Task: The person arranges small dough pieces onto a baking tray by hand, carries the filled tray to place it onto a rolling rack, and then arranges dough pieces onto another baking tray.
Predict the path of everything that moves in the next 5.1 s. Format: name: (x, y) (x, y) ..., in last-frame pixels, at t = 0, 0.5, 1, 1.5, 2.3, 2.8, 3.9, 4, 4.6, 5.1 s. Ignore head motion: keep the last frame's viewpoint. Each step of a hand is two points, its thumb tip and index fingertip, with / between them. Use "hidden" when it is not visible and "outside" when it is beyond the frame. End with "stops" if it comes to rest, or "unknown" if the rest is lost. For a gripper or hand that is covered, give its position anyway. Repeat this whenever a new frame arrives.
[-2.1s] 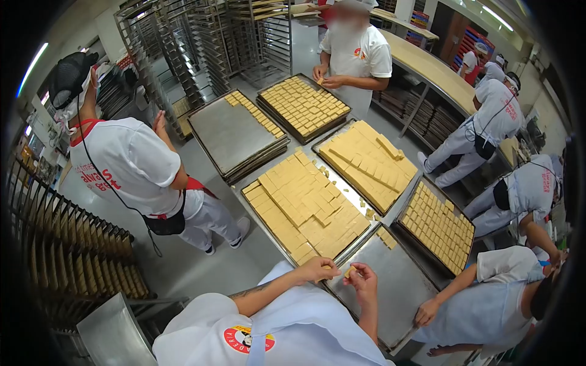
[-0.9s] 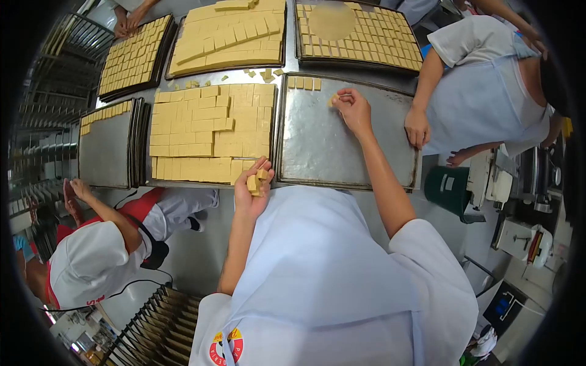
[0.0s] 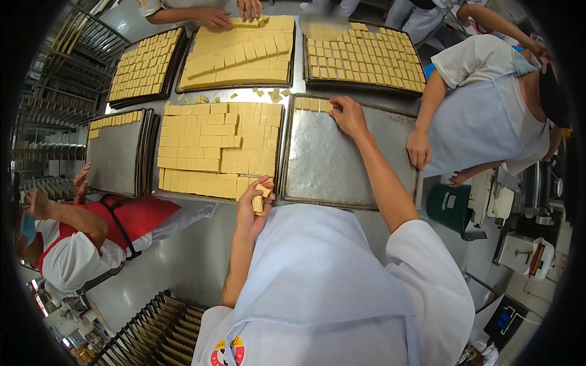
handful of yellow dough pieces: (260, 199) (262, 198) (259, 199) (265, 194) (269, 192) (261, 195) (274, 187) stops
left hand: (261, 190)/(267, 177) (263, 191)/(270, 175) (259, 191)/(265, 175) (264, 184)/(267, 172) (264, 175)/(272, 172) (254, 183)/(262, 172) (286, 185)/(275, 164) (286, 185)/(276, 167) (289, 186)/(284, 183) (288, 186)/(283, 183)
right hand: (332, 112)/(333, 101) (327, 111)/(328, 101) (332, 112)/(333, 100) (331, 112)/(331, 101) (280, 171)/(277, 162) (281, 158)/(274, 152) (285, 179)/(279, 172) (287, 180)/(282, 172) stops

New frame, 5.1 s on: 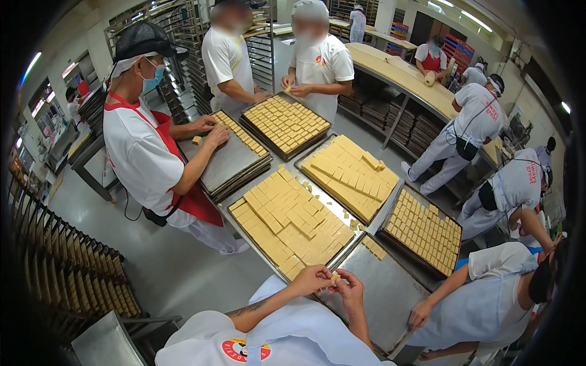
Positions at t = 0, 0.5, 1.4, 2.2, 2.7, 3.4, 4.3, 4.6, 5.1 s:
handful of yellow dough pieces: (325, 277) (326, 273) (329, 283) (324, 281) (325, 278) (330, 231) (121, 310) (137, 313) hidden
small yellow dough piece: (335, 277) (346, 280) (343, 281) (338, 283) (338, 282) (351, 282) hidden hidden hidden
left hand: (334, 282)/(331, 279) (331, 278)/(330, 272) (337, 284)/(341, 282) (333, 285)/(335, 283) (336, 282)/(335, 282) (343, 233)/(341, 233) unknown
right hand: (337, 279)/(337, 271) (344, 280)/(344, 275) (339, 284)/(340, 277) (339, 283)/(337, 277) (343, 280)/(338, 276) (356, 277)/(353, 273) unknown

